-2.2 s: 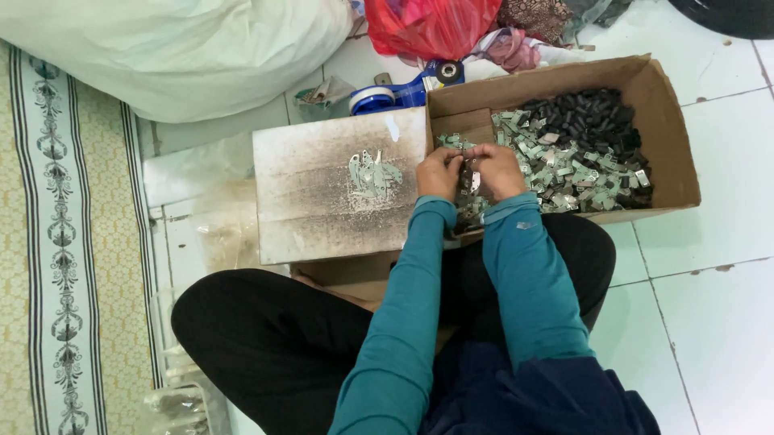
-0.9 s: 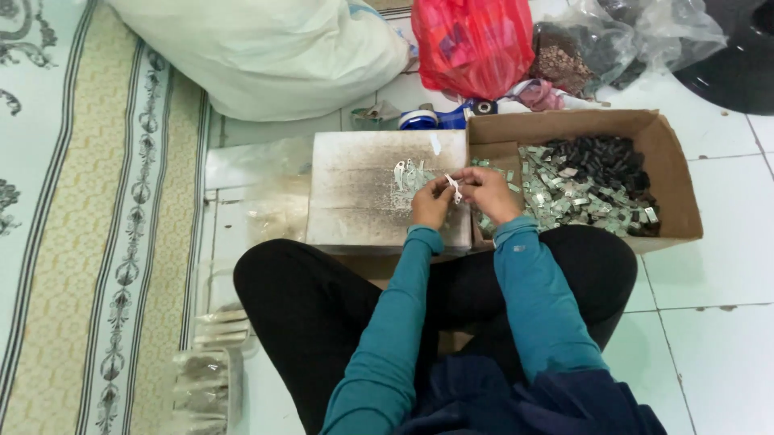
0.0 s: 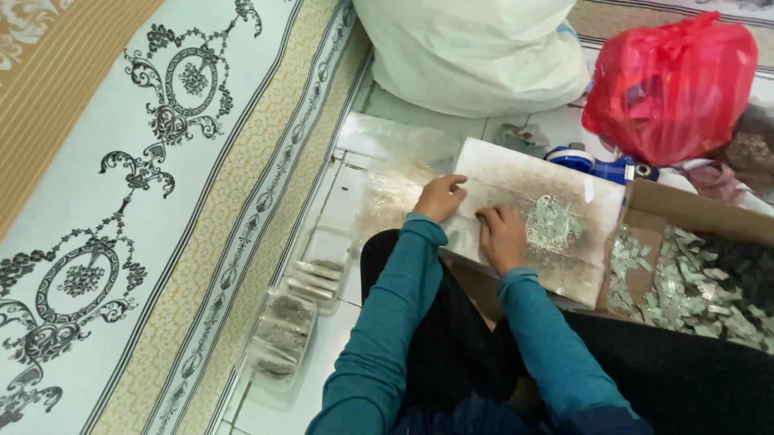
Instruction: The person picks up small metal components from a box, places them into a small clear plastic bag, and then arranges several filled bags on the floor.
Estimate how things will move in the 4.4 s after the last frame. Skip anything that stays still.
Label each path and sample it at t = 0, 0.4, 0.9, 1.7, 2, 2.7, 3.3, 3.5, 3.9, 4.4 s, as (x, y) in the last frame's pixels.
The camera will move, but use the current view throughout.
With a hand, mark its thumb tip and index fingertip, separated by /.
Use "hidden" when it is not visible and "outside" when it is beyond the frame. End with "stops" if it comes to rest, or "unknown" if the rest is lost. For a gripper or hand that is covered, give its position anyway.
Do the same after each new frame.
clear plastic bag: hidden hidden (409, 174) (469, 182) (462, 201) (528, 199) (564, 206) (535, 207) (538, 207) (504, 212)
left hand: (464, 190)/(464, 178) (412, 193)/(401, 173) (408, 190)/(410, 191) (460, 206)/(459, 204) (430, 185)/(431, 181) (475, 188)/(455, 186) (487, 191)/(487, 191) (452, 180)/(453, 179) (456, 190)/(453, 190) (484, 210)/(481, 210)
right hand: (483, 218)/(479, 214) (478, 220)/(475, 212) (471, 218)/(469, 212) (473, 202)/(486, 174) (498, 215)/(504, 183) (575, 209)/(583, 173) (643, 227)/(649, 207) (622, 222)/(619, 212) (623, 219)/(620, 211) (534, 225)/(539, 192)

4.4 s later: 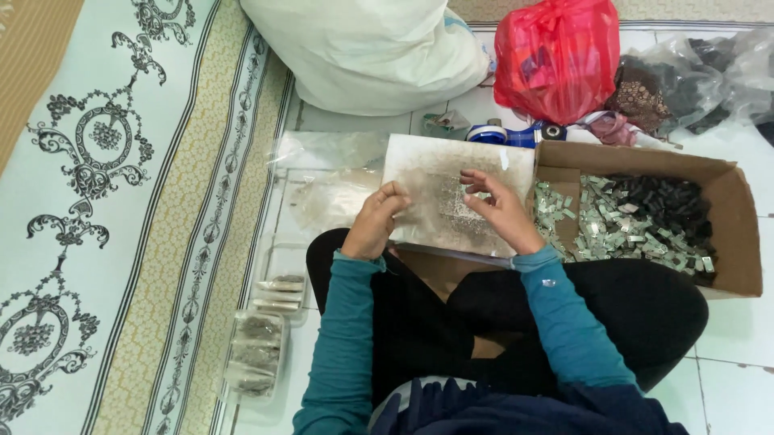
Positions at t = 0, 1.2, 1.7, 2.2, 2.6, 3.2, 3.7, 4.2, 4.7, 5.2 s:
clear plastic bag: (433, 196) (413, 209) (418, 198) (424, 199) (432, 195) (452, 188) (438, 175) (462, 199) (465, 196) (464, 183)
left hand: (415, 197)/(413, 198) (461, 231)/(450, 206) (448, 222)/(442, 211) (410, 199)/(414, 194) (423, 197)/(427, 182) (444, 178)/(450, 164) (413, 158)/(437, 140) (456, 187)/(472, 169) (470, 189)/(482, 175) (442, 173)/(453, 149)
right hand: (465, 201)/(464, 171) (452, 210)/(457, 188) (445, 210)/(447, 176) (466, 175)/(475, 169) (469, 191)/(472, 188) (480, 167)/(480, 161) (478, 182)/(484, 174) (501, 181)/(504, 178) (528, 164)/(526, 156) (509, 172)/(505, 164)

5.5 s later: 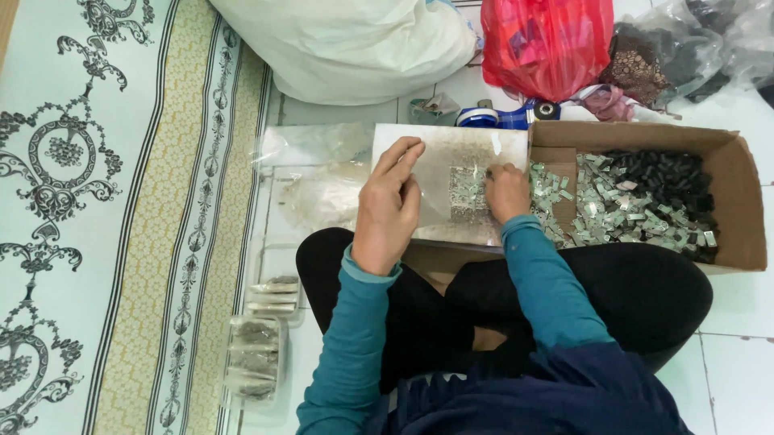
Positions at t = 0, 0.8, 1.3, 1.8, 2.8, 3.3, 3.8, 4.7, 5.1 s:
clear plastic bag: (431, 184) (458, 187) (418, 181) (450, 194) (414, 169) (455, 186) (445, 179) (453, 189) (455, 186)
small metal blade: hidden hidden hidden hidden hidden (497, 171) (483, 151) hidden hidden
small metal blade: hidden hidden hidden hidden hidden hidden hidden (492, 148) (458, 157)
left hand: (408, 179)/(422, 142) (441, 168)/(450, 142) (389, 171)/(395, 128) (448, 185)/(456, 157) (388, 160)/(395, 118) (448, 174)/(455, 146) (427, 163)/(433, 133) (448, 175)/(453, 149) (453, 168)/(457, 141)
right hand: (488, 180)/(489, 169) (495, 161)/(493, 144) (475, 186)/(475, 185) (476, 199)/(478, 187) (469, 196)/(475, 185) (503, 167)/(499, 161) (485, 152)/(484, 142) (499, 159)/(496, 149) (468, 163)/(468, 155)

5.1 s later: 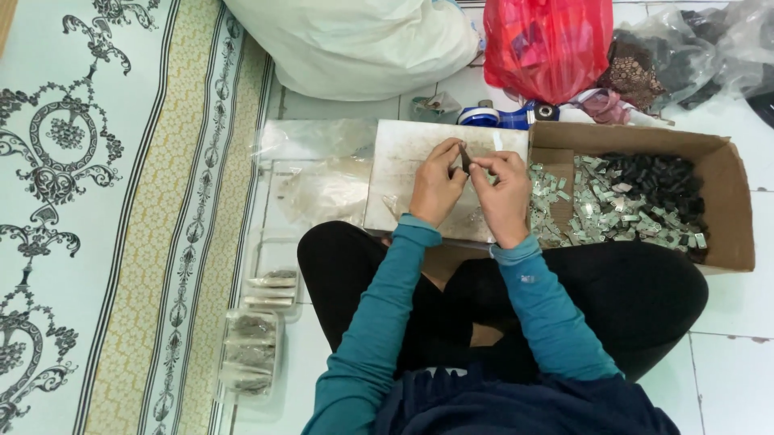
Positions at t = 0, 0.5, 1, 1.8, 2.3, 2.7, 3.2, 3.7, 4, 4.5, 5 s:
clear plastic bag: (460, 187) (437, 172) (460, 186) (451, 173) (456, 182) (474, 183) (470, 175) (462, 180) (461, 181) (473, 182) (442, 175)
left hand: (459, 169)/(463, 142) (413, 153)/(420, 117) (453, 171)/(457, 142) (429, 158)/(435, 122) (436, 171)/(446, 133) (467, 169)/(476, 136) (453, 159)/(461, 125) (442, 163)/(455, 138) (443, 167)/(455, 135) (458, 161)/(468, 131) (414, 160)/(422, 118)
right hand: (475, 165)/(475, 157) (464, 187)/(465, 178) (481, 172)/(482, 173) (487, 164)/(489, 157) (474, 183)/(477, 178) (507, 156)/(512, 148) (501, 152)/(500, 144) (485, 189)/(485, 177) (482, 185)/(485, 179) (487, 156)/(485, 146) (487, 187)/(490, 181)

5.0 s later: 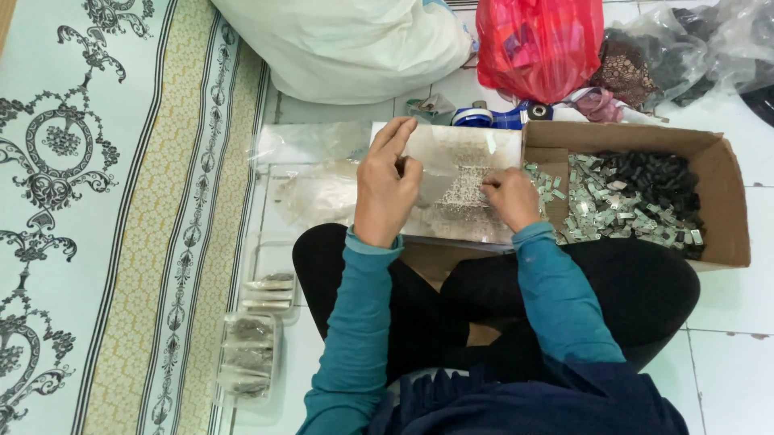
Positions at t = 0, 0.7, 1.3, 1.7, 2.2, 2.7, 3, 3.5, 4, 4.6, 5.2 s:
clear plastic bag: (433, 175) (458, 182) (469, 175) (447, 166) (452, 175) (454, 169) (432, 165) (438, 137) (447, 124) (439, 177) (452, 115)
left hand: (405, 160)/(412, 120) (442, 169)/(447, 137) (451, 164)/(455, 133) (427, 150)/(431, 111) (430, 158)/(433, 125) (434, 150)/(437, 115) (408, 136)/(405, 102) (376, 135)/(369, 113) (373, 168)/(373, 151) (393, 191)/(394, 179) (428, 189)/(409, 164)
right hand: (482, 188)/(485, 181) (480, 196)/(482, 195) (485, 148)/(482, 127) (498, 200)/(492, 186) (493, 198)/(494, 194) (465, 142)/(462, 129) (439, 155)/(451, 105) (450, 146)/(450, 139) (457, 127)/(459, 121) (463, 185)/(460, 182) (463, 107)/(458, 102)

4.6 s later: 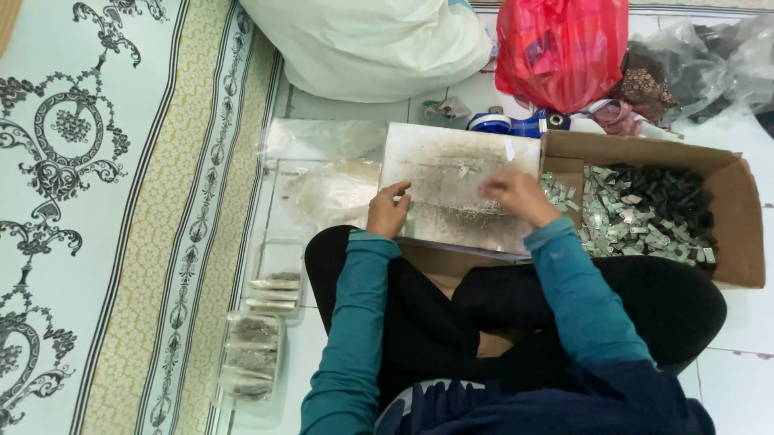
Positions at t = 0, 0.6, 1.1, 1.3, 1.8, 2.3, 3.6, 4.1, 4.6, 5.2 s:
clear plastic bag: (457, 184) (488, 124) (480, 163) (479, 193) (481, 195) (479, 199) (486, 190) (494, 167) (522, 113) (514, 106)
left hand: (407, 195)/(408, 183) (448, 197)/(427, 169) (461, 205)/(459, 194) (470, 214)/(468, 205) (470, 218)/(468, 205) (471, 203)/(471, 199) (472, 227)/(478, 214) (497, 208)/(492, 197) (489, 154)/(489, 148) (470, 143)/(473, 138)
right hand: (482, 193)/(478, 190) (501, 117)/(497, 111) (499, 192)/(498, 183) (488, 202)/(489, 194) (489, 208)/(485, 204) (489, 205)/(486, 203) (490, 193)/(487, 188) (502, 181)/(502, 171) (523, 135)/(524, 124) (518, 127)/(519, 119)

